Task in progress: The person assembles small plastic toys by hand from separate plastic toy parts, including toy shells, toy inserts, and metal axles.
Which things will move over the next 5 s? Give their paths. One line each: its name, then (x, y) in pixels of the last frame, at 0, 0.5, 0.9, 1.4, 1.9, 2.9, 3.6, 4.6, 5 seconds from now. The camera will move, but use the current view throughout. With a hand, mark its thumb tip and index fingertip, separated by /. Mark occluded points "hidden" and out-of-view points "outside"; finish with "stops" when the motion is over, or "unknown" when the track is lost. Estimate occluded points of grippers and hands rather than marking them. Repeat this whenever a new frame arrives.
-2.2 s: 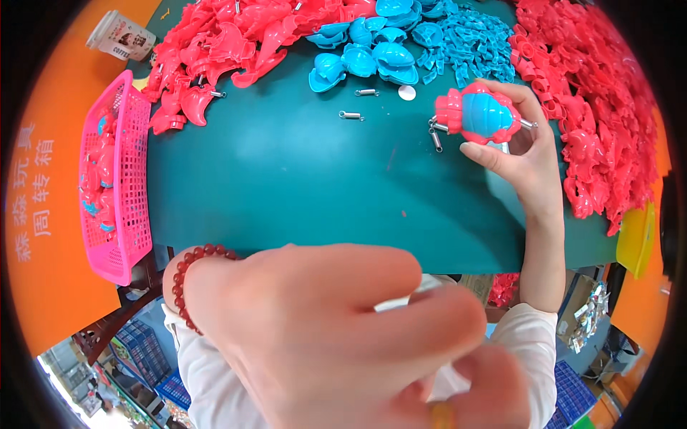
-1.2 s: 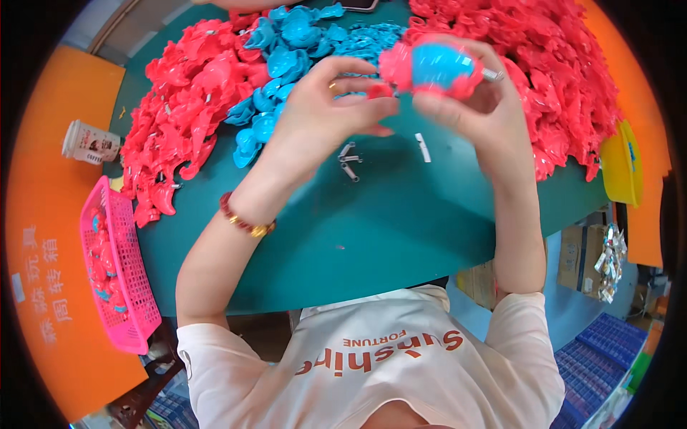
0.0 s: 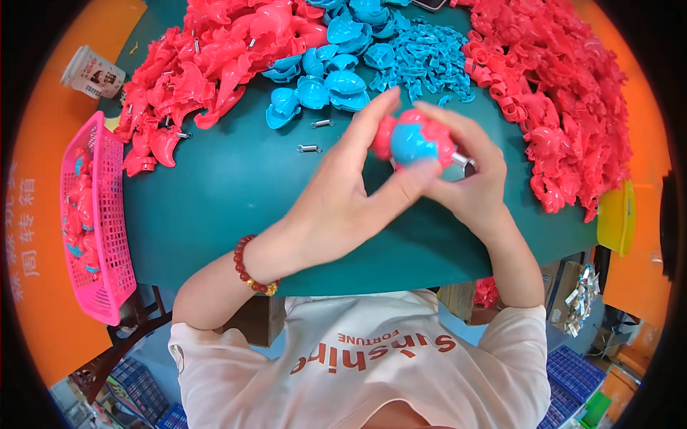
assembled red and blue toy body: (416, 143) (411, 160) (62, 233) (69, 253) stops
left hand: (421, 173)/(394, 96) (414, 194)/(408, 127) (55, 226)/(37, 219) (164, 173)/(168, 142) unknown
right hand: (405, 174)/(429, 110) (439, 169)/(420, 144) (440, 136)/(422, 106) (423, 150)/(407, 134) (409, 164)/(392, 125) (420, 158)/(410, 113) (421, 155)/(412, 112) (421, 150)/(410, 108) (421, 149)/(410, 109)

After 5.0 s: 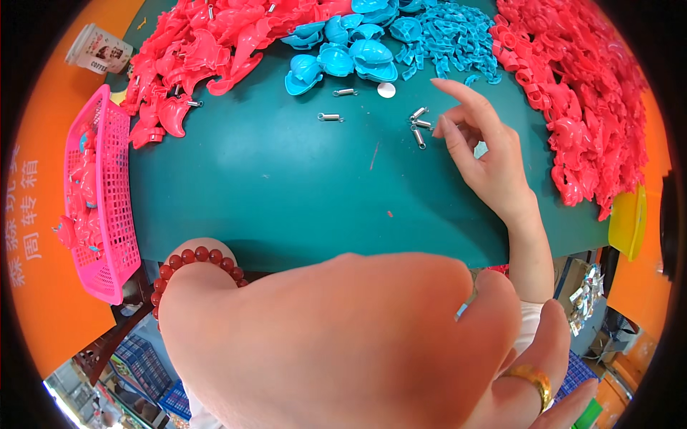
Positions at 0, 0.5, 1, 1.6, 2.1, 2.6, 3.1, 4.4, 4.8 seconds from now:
right hand: (447, 126)/(439, 84) (445, 127)/(435, 85) (445, 127)/(435, 86) (456, 117)/(450, 77) (454, 122)/(447, 83) (449, 123)/(438, 86) (449, 122)/(438, 84) (437, 128)/(425, 93) (441, 125)/(424, 107)

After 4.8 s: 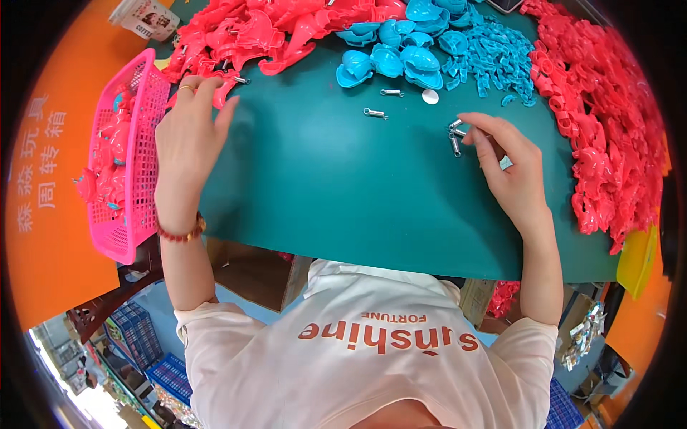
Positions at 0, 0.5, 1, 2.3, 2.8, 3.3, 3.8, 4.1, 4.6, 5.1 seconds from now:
red shell half with spring: (220, 90) (230, 98) (441, 137) (429, 138) (433, 130) (435, 137) (442, 123) (435, 112) (438, 123) (434, 124)
small blue spine insert: hidden hidden hidden (483, 119) (445, 115) (443, 124) (459, 116) (454, 119) (457, 124) (453, 139)
left hand: (235, 101)/(224, 86) (235, 118)/(228, 97) (409, 161)/(430, 145) (384, 154)/(404, 137) (402, 168)/(432, 144) (403, 166)/(434, 155) (431, 153)/(436, 87) (416, 118)/(412, 78) (412, 117)/(425, 85) (401, 91)/(440, 104)
right hand: (479, 137)/(466, 117) (522, 114)/(518, 104) (493, 104)/(499, 98) (494, 130)/(482, 110) (465, 130)/(465, 114) (457, 140)/(457, 123) (461, 136)/(456, 120) (451, 134)/(456, 128) (454, 142)/(464, 137) (487, 58)/(484, 51)

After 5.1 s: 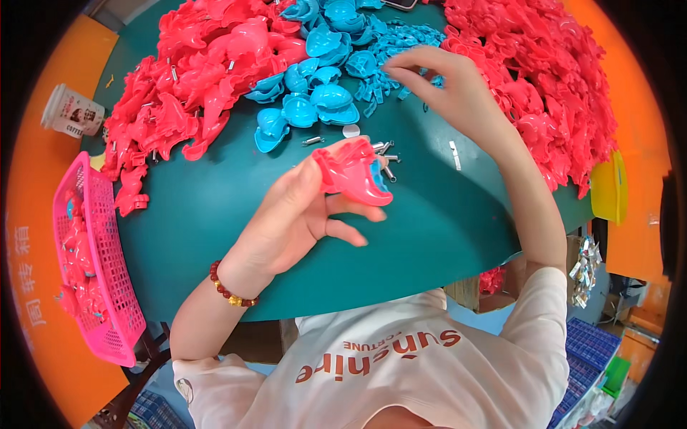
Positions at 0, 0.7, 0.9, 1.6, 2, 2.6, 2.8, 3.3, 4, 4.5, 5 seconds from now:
red shell half with spring: (352, 173) (339, 157) (343, 160) (338, 164) (339, 170) (375, 247) (369, 208) (364, 174) (356, 169) (348, 146) (354, 172)
small blue spine insert: (377, 176) (369, 164) (374, 168) (368, 178) (364, 174) (394, 233) (382, 188) (370, 148) (363, 135) (343, 116) (378, 145)
blue belly plate: (363, 64) (400, 83) (386, 100) (332, 134) (333, 134) (353, 228) (345, 199) (337, 174) (323, 172) (329, 163) (357, 191)
red shell half: hidden hidden hidden hidden hidden hidden hidden (527, 102) (400, 132) (428, 137) (394, 173)
left hand: (309, 156)/(358, 139) (271, 124)/(354, 121) (281, 128)/(357, 123) (269, 128)/(345, 127) (265, 126)/(342, 129) (337, 192)/(378, 213) (340, 188)/(371, 190) (325, 165)/(356, 146) (283, 152)/(348, 137) (312, 163)/(335, 121) (367, 215)/(356, 146)
right hand: (394, 70)/(390, 64) (407, 88)/(385, 64) (394, 105)/(385, 84) (372, 127)/(362, 125) (374, 139)/(360, 122) (390, 205)/(365, 199) (456, 142)/(443, 122) (514, 99)/(519, 93) (389, 158)/(399, 90) (398, 185)/(425, 76) (388, 228)/(381, 100)

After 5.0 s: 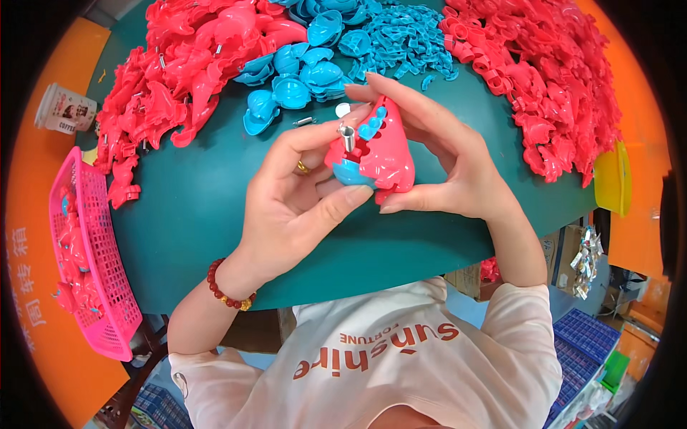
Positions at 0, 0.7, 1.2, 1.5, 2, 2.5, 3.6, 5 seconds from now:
red shell half with spring: (346, 152) (364, 155) (367, 171) (360, 148) (387, 140) (426, 102) (569, 65) (459, 125)
blue belly plate: (350, 173) (381, 156) (386, 161) (383, 142) (406, 155) (438, 112) (578, 70) (481, 135)
red shell half: (390, 153) (406, 149) (409, 162) (403, 155) (411, 182) (444, 135) (570, 83) (473, 165)
red plastic ring: hidden hidden hidden hidden hidden hidden (467, 49) (426, 156)
left hand: (361, 198)/(348, 124) (389, 210)/(359, 105) (370, 220)/(376, 118) (362, 196)/(358, 121) (365, 205)/(367, 143) (271, 114)/(257, 89) (453, 58)/(450, 49) (415, 191)/(424, 124)
right hand: (384, 213)/(375, 76) (396, 195)/(375, 105) (400, 201)/(395, 133) (384, 194)/(392, 114) (389, 217)/(390, 126) (421, 160)/(431, 86) (535, 68)/(539, 53) (471, 195)/(446, 102)

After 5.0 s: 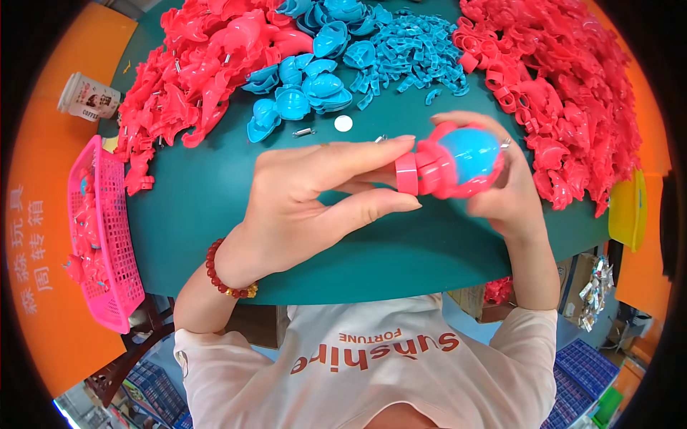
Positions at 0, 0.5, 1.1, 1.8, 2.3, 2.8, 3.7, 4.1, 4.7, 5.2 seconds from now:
red shell half with spring: (451, 142) (440, 142) (369, 222) (101, 297) hidden hidden hidden hidden hidden hidden
blue belly plate: (472, 153) (450, 163) (355, 234) (97, 301) hidden hidden hidden hidden hidden hidden
red shell half: (464, 184) (445, 190) (383, 241) (104, 305) hidden hidden hidden hidden hidden hidden
red plastic ring: (407, 174) (397, 164) hidden hidden hidden hidden hidden hidden hidden hidden
red shell half: hidden hidden hidden hidden (181, 108) (274, 102) (358, 183) (376, 197) (374, 200) (368, 205)
small metal spring: (381, 153) (381, 153) (381, 153) (381, 153) (381, 153) (381, 153) (401, 139) (391, 162) (382, 169) (385, 181)
left hand: (395, 207)/(405, 141) (399, 214)/(401, 130) (360, 256)/(361, 192) (189, 105)/(181, 103) (188, 105)/(178, 98) (244, 166)/(255, 137) (326, 207)/(336, 194) (329, 221)/(348, 203) (333, 221)/(347, 204) (327, 227)/(345, 216)
right hand: (453, 216)/(439, 118) (424, 224)/(441, 121) (405, 245)/(384, 188) (422, 173)/(407, 162) (424, 149)/(410, 135) (406, 143)/(391, 120) (408, 153)/(403, 136) (396, 151)/(402, 156) (388, 172)/(390, 159) (386, 183)/(391, 174)

